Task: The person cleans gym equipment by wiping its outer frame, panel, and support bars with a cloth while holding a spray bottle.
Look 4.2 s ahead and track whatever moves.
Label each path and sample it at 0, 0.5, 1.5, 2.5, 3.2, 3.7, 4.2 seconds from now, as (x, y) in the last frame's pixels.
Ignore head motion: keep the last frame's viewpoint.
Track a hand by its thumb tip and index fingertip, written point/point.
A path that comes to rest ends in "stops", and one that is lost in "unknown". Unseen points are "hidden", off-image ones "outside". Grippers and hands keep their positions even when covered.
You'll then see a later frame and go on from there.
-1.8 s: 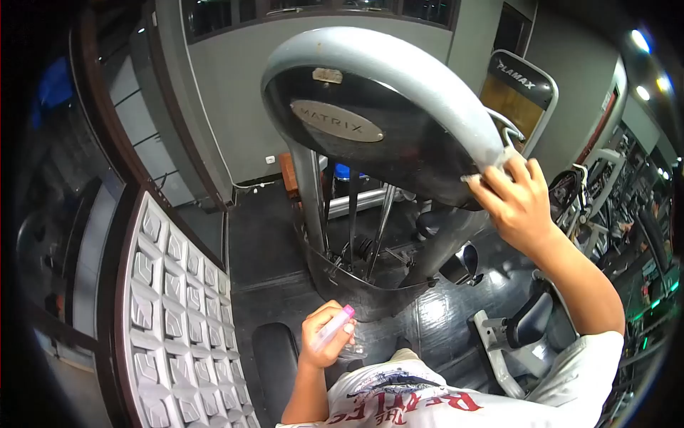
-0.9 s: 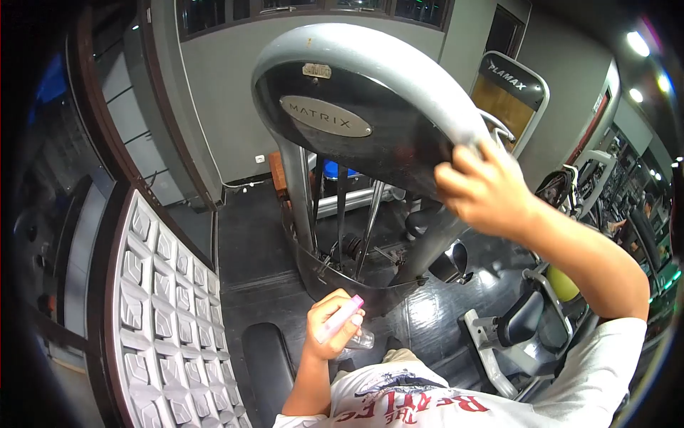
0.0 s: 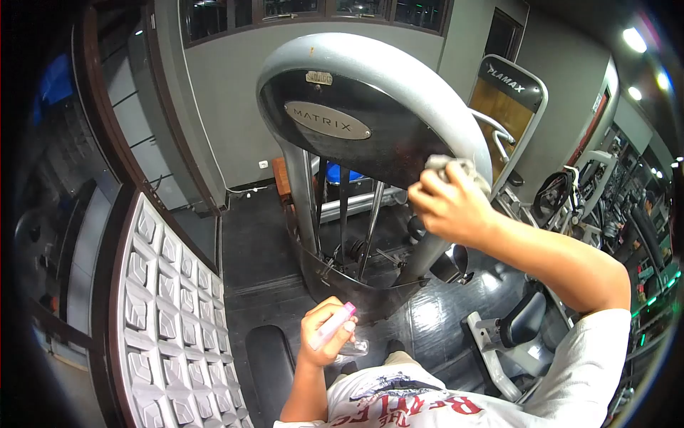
gray cleaning cloth: (456, 173) (465, 196) (391, 238) (412, 261) (401, 195) (426, 195) (439, 204)
clear spray bottle with pink nozzle: (343, 334) (332, 334) (363, 313) (433, 279) (494, 267) (511, 246) (520, 243)
left hand: (353, 321)/(353, 320) (343, 322)/(342, 319) (373, 306)/(377, 295) (432, 338)/(423, 236) (394, 193)/(377, 179) (433, 200)/(437, 190) (434, 206)/(436, 199)
right hand: (431, 218)/(430, 204) (436, 233)/(439, 223) (385, 247)/(392, 220) (407, 293)/(430, 267) (492, 276)/(481, 257) (506, 259)/(496, 234) (521, 252)/(506, 235)

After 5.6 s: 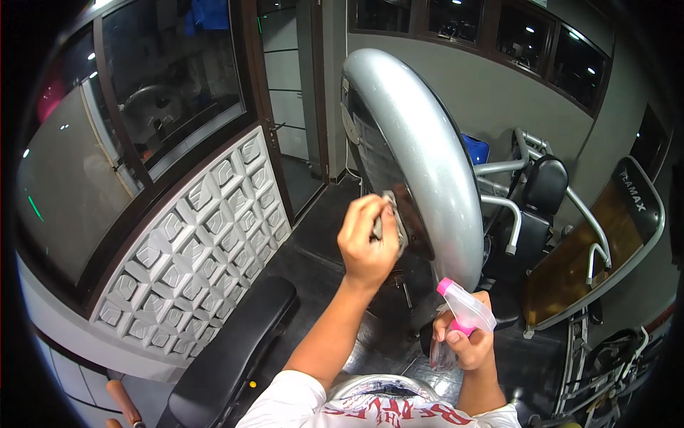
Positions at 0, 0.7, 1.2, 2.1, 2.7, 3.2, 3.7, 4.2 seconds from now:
gray cleaning cloth: (390, 220) (370, 187) (376, 193) (386, 199) (387, 203) (376, 171) (372, 161) (367, 156)
clear spray bottle with pink nozzle: (454, 328) (451, 329) (463, 312) stops
left hand: (385, 207)/(384, 199) (364, 168)/(363, 162) (372, 173)/(370, 169) (383, 176)/(380, 171) (384, 177)/(380, 173) (375, 140)/(373, 135) (374, 132)/(370, 128) (369, 130)/(366, 126)
right hand: (442, 334)/(460, 307) (442, 336)/(454, 302) (489, 317)/(458, 284) (468, 320)/(450, 288) (462, 322)/(447, 288) (463, 323)/(445, 290) (467, 324)/(446, 295) (470, 326)/(451, 297)

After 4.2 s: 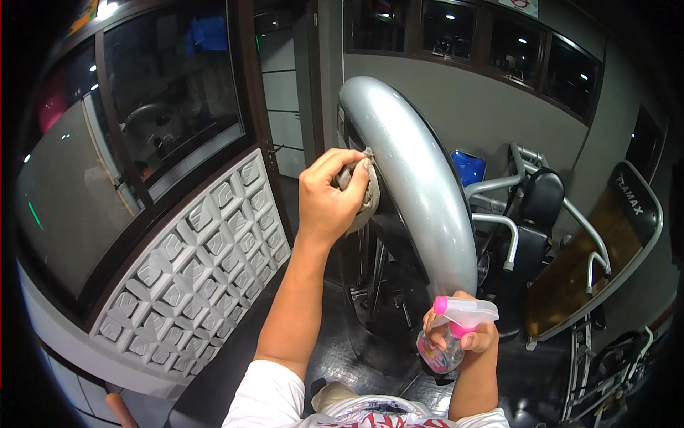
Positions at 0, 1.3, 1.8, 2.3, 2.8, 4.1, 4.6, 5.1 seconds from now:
gray cleaning cloth: (363, 188) (340, 164) (334, 149) (334, 148) (338, 153) (332, 160) (334, 158) (332, 141)
clear spray bottle with pink nozzle: (453, 333) (388, 229) (376, 227) (391, 244) (387, 247) (388, 236) (402, 255) (399, 251)
left hand: (364, 163)/(361, 159) (343, 148)/(341, 144) (333, 131)/(333, 127) (333, 132)/(333, 129) (338, 141)/(338, 138) (336, 133)/(337, 132) (335, 134)/(335, 132) (333, 114)/(334, 114)
right hand: (464, 347)/(445, 320) (446, 234)/(397, 191) (431, 235)/(384, 196) (441, 269)/(415, 207) (417, 283)/(408, 231) (412, 264)/(411, 223) (431, 287)/(419, 268) (414, 276)/(429, 252)

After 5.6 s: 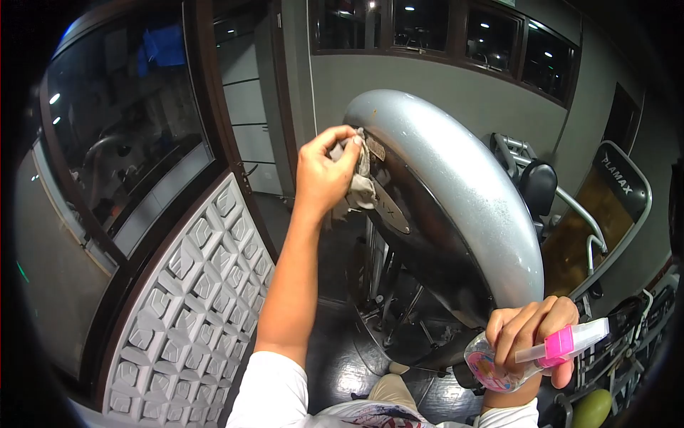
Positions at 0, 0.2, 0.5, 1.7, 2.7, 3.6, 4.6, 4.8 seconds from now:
gray cleaning cloth: (358, 180) (366, 212) (366, 206) (403, 245) (403, 221) (407, 233) (423, 281) (428, 279)
left hand: (358, 140)/(355, 139) (366, 174)/(363, 169) (364, 172)/(360, 169) (400, 214)/(395, 209) (400, 180)/(397, 174) (405, 197)/(403, 187) (418, 258)/(418, 252) (426, 249)/(425, 240)
right hand: (565, 387)/(554, 351) (556, 395)/(551, 355) (570, 383)/(557, 351) (561, 388)/(542, 332) (559, 395)/(537, 328) (555, 397)/(540, 330) (560, 392)/(543, 323) (557, 391)/(539, 321)

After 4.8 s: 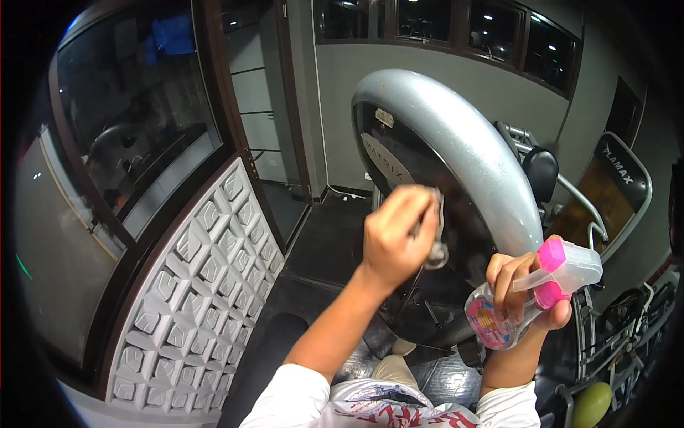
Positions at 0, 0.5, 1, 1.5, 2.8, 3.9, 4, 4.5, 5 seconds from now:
gray cleaning cloth: (434, 230) (449, 224) (425, 234) (417, 248) (426, 258) (394, 218) (410, 232) (410, 215) (395, 189)
clear spray bottle with pink nozzle: (524, 299) (515, 291) (515, 298) (512, 298) (516, 305) (509, 303) stops
left hand: (431, 202)/(430, 193) (447, 190)/(446, 181) (420, 209)/(416, 202) (412, 228)/(409, 223) (418, 235)/(415, 231) (390, 191)/(388, 188) (409, 206)/(405, 203) (410, 192)/(407, 189) (383, 158)/(382, 156)
right hand: (566, 328)/(540, 265) (571, 299)/(523, 260) (563, 304)/(519, 264) (563, 304)/(517, 279) (563, 340)/(548, 309) (558, 309)/(518, 284) (558, 308)/(516, 283) (553, 322)/(511, 252) (548, 334)/(531, 280)

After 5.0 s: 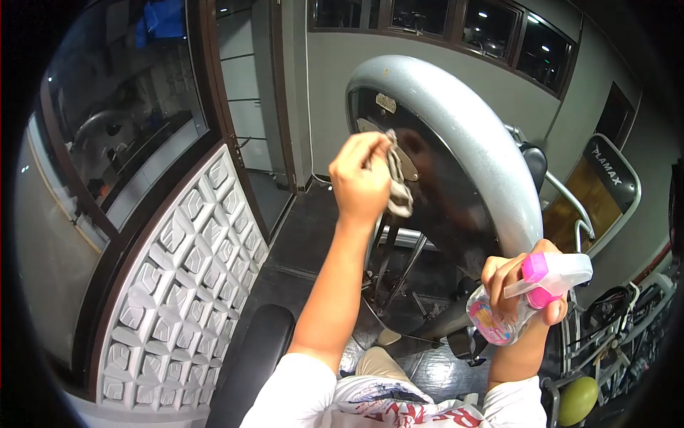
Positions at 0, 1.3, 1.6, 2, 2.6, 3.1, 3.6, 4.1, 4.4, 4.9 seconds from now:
gray cleaning cloth: (395, 177) (392, 182) (387, 160) (389, 169) (355, 158) (358, 167) (356, 162) (354, 165) (397, 225) (394, 211)
clear spray bottle with pink nozzle: (518, 300) (520, 302) (518, 302) (516, 301) (465, 242) (457, 229) (451, 227) (459, 235) (455, 237) (429, 225)
left hand: (384, 144)/(383, 141) (386, 162)/(384, 161) (379, 124)/(377, 121) (374, 129)/(374, 127) (350, 135)/(348, 133) (356, 145)/(354, 142) (354, 148)/(354, 144) (359, 160)/(358, 157) (396, 212)/(395, 204) (398, 202)/(392, 195)
right hand: (557, 324)/(538, 272) (564, 343)/(532, 307) (560, 347)/(524, 309) (551, 338)/(528, 282) (544, 228)/(490, 180) (522, 220)/(490, 178) (507, 218)/(487, 179) (508, 239)/(495, 207) (493, 246)/(497, 213) (467, 229)/(457, 201)

